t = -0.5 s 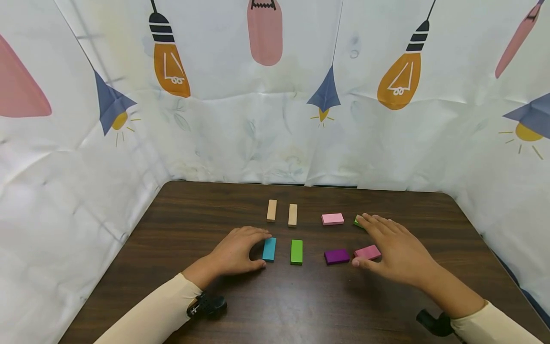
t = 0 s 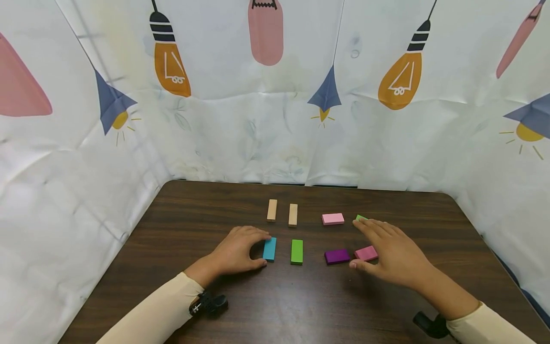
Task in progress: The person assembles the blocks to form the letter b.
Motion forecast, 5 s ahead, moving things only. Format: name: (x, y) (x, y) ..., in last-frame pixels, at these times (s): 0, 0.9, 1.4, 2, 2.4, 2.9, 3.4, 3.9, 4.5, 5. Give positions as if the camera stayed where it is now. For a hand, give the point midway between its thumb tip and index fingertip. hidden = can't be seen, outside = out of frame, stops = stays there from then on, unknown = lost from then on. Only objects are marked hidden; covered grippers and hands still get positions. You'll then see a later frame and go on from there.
blue block: (270, 248) (272, 249) (280, 256) (288, 268) (291, 275) (293, 284) stops
left hand: (260, 252) (262, 254) (269, 260) (277, 273) (280, 282) (283, 290) (283, 295) stops

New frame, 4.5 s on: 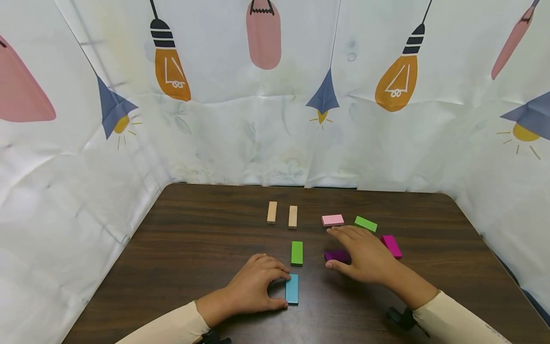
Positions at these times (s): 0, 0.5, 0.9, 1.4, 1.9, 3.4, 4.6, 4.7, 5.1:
right hand: (320, 250) (306, 251) (297, 254) (290, 256) (290, 256) (286, 260) stops

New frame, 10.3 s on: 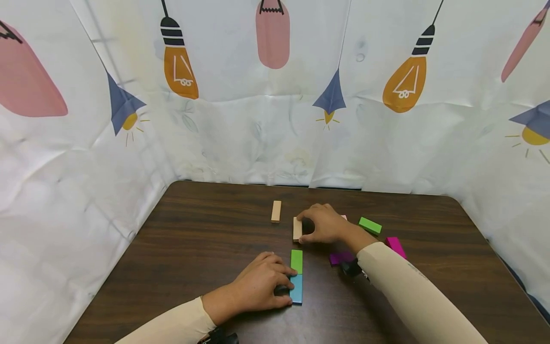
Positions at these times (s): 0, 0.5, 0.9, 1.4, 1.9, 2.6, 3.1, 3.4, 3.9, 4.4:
right hand: (289, 231) (290, 237) (289, 241) (290, 242) (289, 239) (289, 240) (288, 226) (283, 219) (280, 211) (275, 208)

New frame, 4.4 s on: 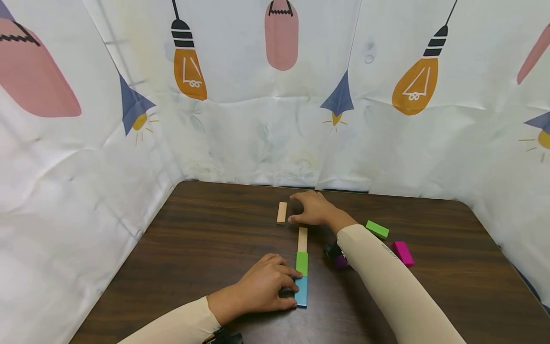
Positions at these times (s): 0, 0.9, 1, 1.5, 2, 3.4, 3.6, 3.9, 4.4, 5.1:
plain wooden block: (282, 213) (281, 212) (282, 213) (284, 211) (296, 208) (303, 217) stops
right hand: (281, 209) (274, 214) (273, 214) (274, 213) (287, 210) (296, 219) (295, 218) (296, 218) (296, 219) (299, 214)

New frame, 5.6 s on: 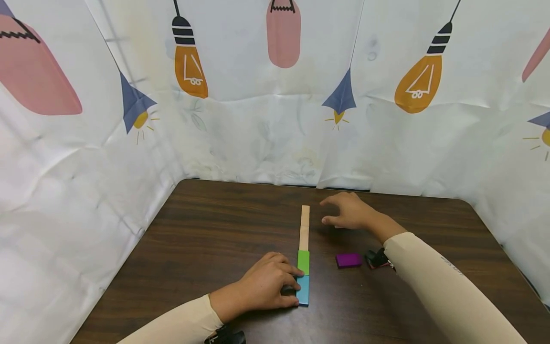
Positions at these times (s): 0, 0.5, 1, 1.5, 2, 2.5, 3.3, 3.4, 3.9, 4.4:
light pink block: hidden (344, 222) (344, 222) (344, 221) (344, 223) (338, 228) (326, 237) (325, 238) (322, 240) (321, 241)
right hand: (314, 213) (329, 217) (337, 221) (338, 224) (338, 225) (331, 231) (319, 239) (319, 240) (315, 242) (314, 244)

